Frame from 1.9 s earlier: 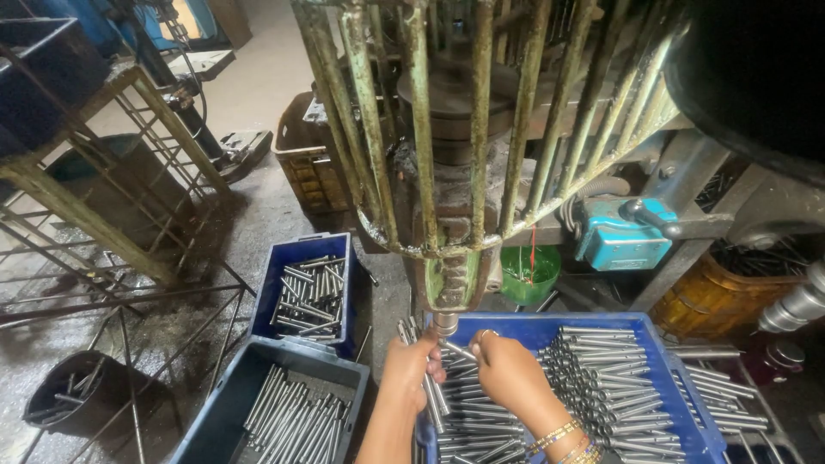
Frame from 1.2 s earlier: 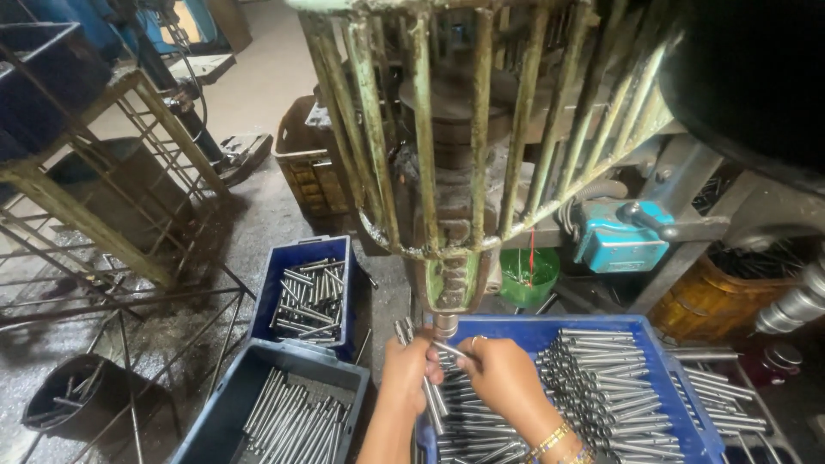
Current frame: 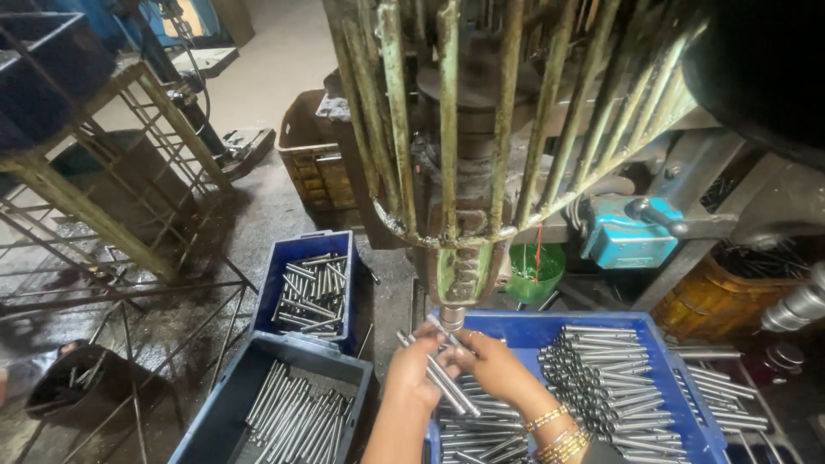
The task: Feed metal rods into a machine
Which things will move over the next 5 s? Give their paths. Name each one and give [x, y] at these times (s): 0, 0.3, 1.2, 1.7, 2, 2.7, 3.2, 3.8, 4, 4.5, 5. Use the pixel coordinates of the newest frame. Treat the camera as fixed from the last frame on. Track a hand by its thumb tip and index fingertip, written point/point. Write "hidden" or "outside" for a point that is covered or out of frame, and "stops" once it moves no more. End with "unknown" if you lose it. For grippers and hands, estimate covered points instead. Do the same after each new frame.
steel rod: [452, 338] [466, 352] [470, 352] [466, 354] [472, 340] [460, 346] [461, 345] hidden hidden hidden hidden
left hand: [440, 336]/[440, 327] [440, 343]/[435, 339] [442, 339]/[443, 330] [435, 350]/[444, 336] [439, 333]/[441, 327] [430, 329]/[431, 331] [430, 317]/[430, 325] [442, 348]/[424, 339] [443, 340]/[438, 341] [445, 334]/[427, 333] [437, 335]/[436, 336]
right hand: [454, 353]/[447, 342] [476, 360]/[476, 362] [471, 362]/[473, 356] [482, 369]/[455, 343] [487, 356]/[476, 346] [476, 356]/[466, 351] [478, 354]/[465, 345] [480, 359]/[466, 354] [480, 360]/[476, 367] [481, 353]/[484, 364] [468, 360]/[464, 356]

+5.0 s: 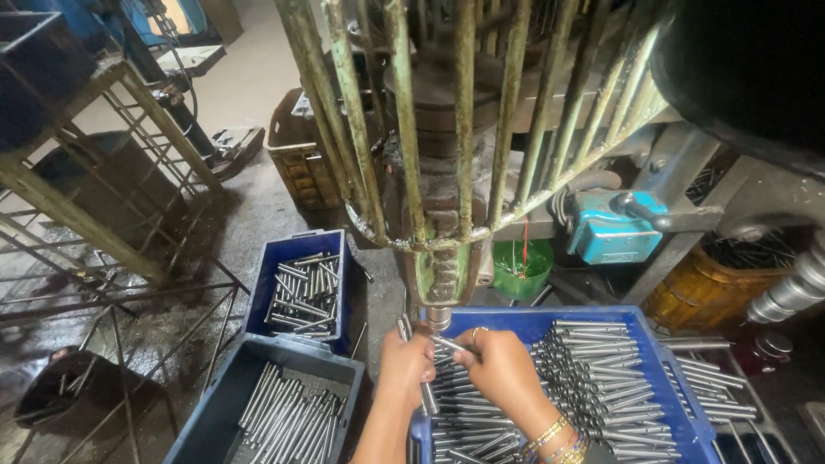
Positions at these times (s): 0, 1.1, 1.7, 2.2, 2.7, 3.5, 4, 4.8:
left hand: [429, 331]/[428, 333] [416, 349]/[422, 336] [431, 346]/[423, 340] [430, 351]/[427, 338] [428, 352]/[433, 333] [414, 318]/[421, 326] [408, 337]/[408, 331] [432, 339]/[439, 335]
right hand: [460, 355]/[455, 351] [495, 368]/[485, 375] [471, 355]/[469, 363] [473, 355]/[468, 351] [469, 360]/[473, 369] [463, 355]/[448, 341] [494, 363]/[480, 364] [473, 355]/[466, 356]

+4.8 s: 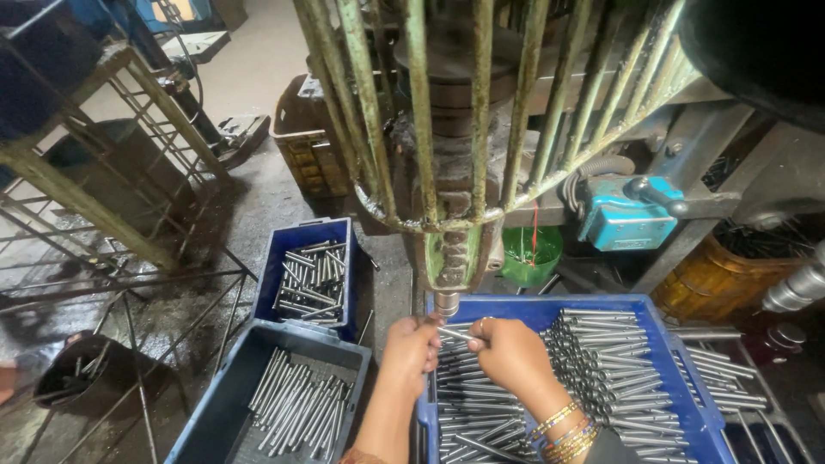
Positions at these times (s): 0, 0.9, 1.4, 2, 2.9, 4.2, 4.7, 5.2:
large bunch of steel rods: hidden hidden hidden hidden [310, 408] [291, 403] [379, 357] [388, 347]
left hand: [436, 327]/[443, 323] [426, 307]/[443, 315] [424, 305]/[436, 319] [301, 376]/[264, 366] [348, 431]/[295, 387] [296, 386]/[281, 368] [386, 335]/[344, 300] [372, 325]/[373, 317]
right hand: [478, 344]/[470, 344] [465, 343]/[463, 330] [477, 343]/[463, 333] [490, 337]/[490, 301] [481, 345]/[487, 319] [483, 343]/[488, 328] [435, 322]/[400, 324] [456, 318]/[439, 313]

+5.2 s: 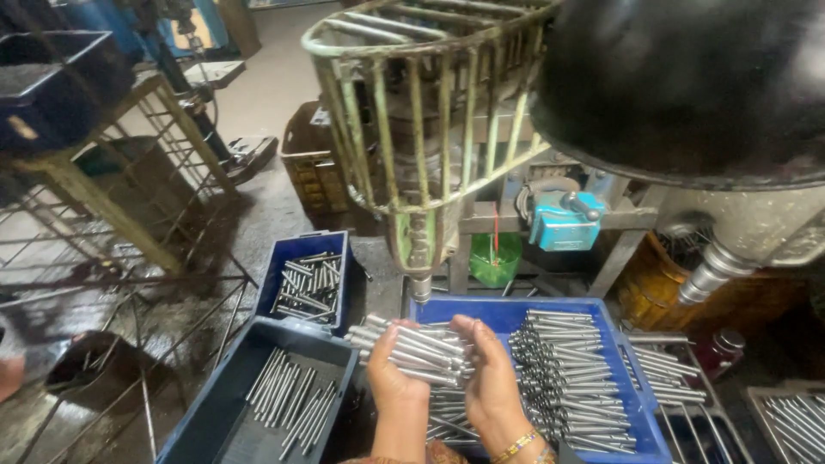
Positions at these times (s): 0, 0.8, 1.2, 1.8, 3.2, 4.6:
large bunch of steel rods: [410, 351] [426, 371] [420, 357] stops
steel rod: hidden [432, 342] [449, 340] [452, 333] [448, 340] hidden
left hand: [396, 330]/[395, 323] [431, 353]/[397, 335] [427, 331]/[420, 331] [430, 323]/[422, 317] [426, 323]/[408, 320] [436, 329]/[421, 323]
right hand: [474, 324]/[458, 320] [444, 356]/[434, 345] [459, 347]/[458, 350] [463, 340]/[465, 339] [468, 354]/[454, 333] [461, 339]/[468, 359]

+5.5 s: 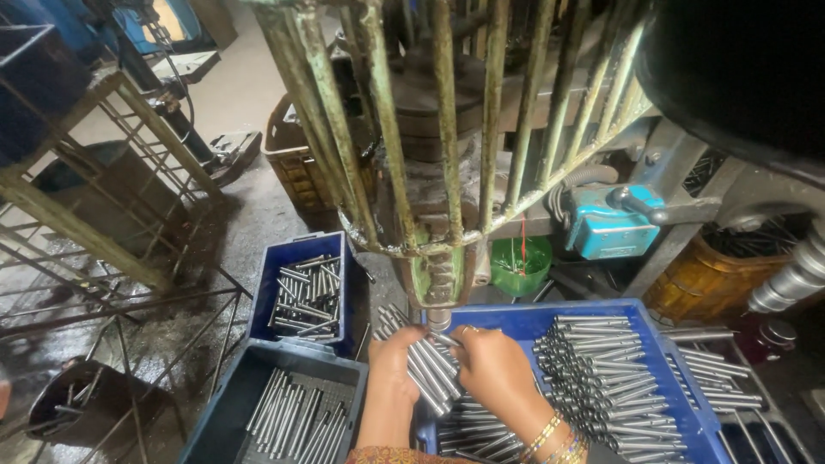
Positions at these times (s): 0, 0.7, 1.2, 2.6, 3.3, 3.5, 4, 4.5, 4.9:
steel rod: hidden hidden [438, 333] [452, 348] [450, 341] [463, 345] hidden hidden hidden
left hand: [428, 333]/[418, 326] [421, 327]/[399, 321] [435, 349]/[403, 342] [433, 334]/[419, 329] [424, 325]/[395, 329] [415, 343]/[398, 335] [428, 337]/[392, 343] [428, 344]/[387, 350] [430, 335]/[419, 333]
right hand: [461, 351]/[457, 350] [468, 355]/[458, 315] [460, 352]/[448, 340] [456, 353]/[455, 348] [471, 354]/[452, 337] [487, 377]/[480, 383] [466, 352]/[466, 362] [468, 352]/[469, 373] [468, 355]/[481, 375]

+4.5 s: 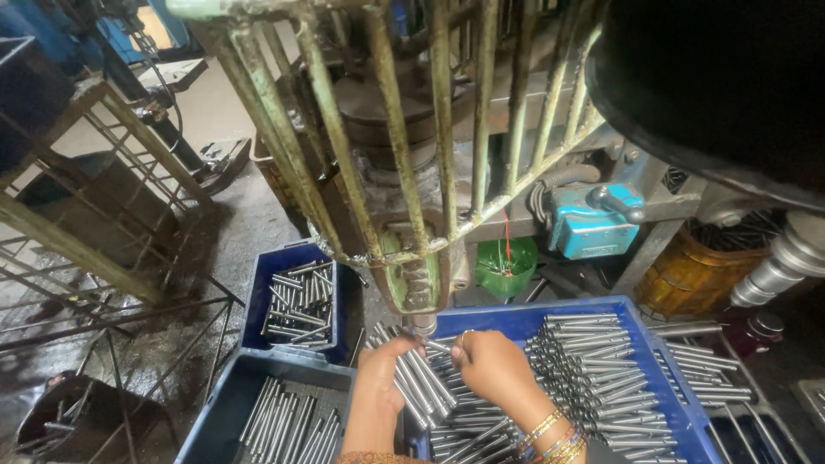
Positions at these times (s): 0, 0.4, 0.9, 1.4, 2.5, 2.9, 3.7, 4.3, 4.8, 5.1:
left hand: [421, 344]/[381, 351] [422, 334]/[411, 333] [421, 326]/[406, 323] [410, 331]/[397, 324] [420, 335]/[409, 328] [421, 339]/[404, 338] [432, 336]/[425, 336] [421, 329]/[410, 332] [418, 327]/[413, 334] [411, 326]/[407, 331]
right hand: [460, 350]/[462, 372] [460, 353]/[473, 373] [447, 354]/[449, 350] [457, 353]/[446, 340] [464, 348]/[461, 357] [463, 355]/[457, 352] [465, 352]/[472, 361] [453, 354]/[451, 342] stops

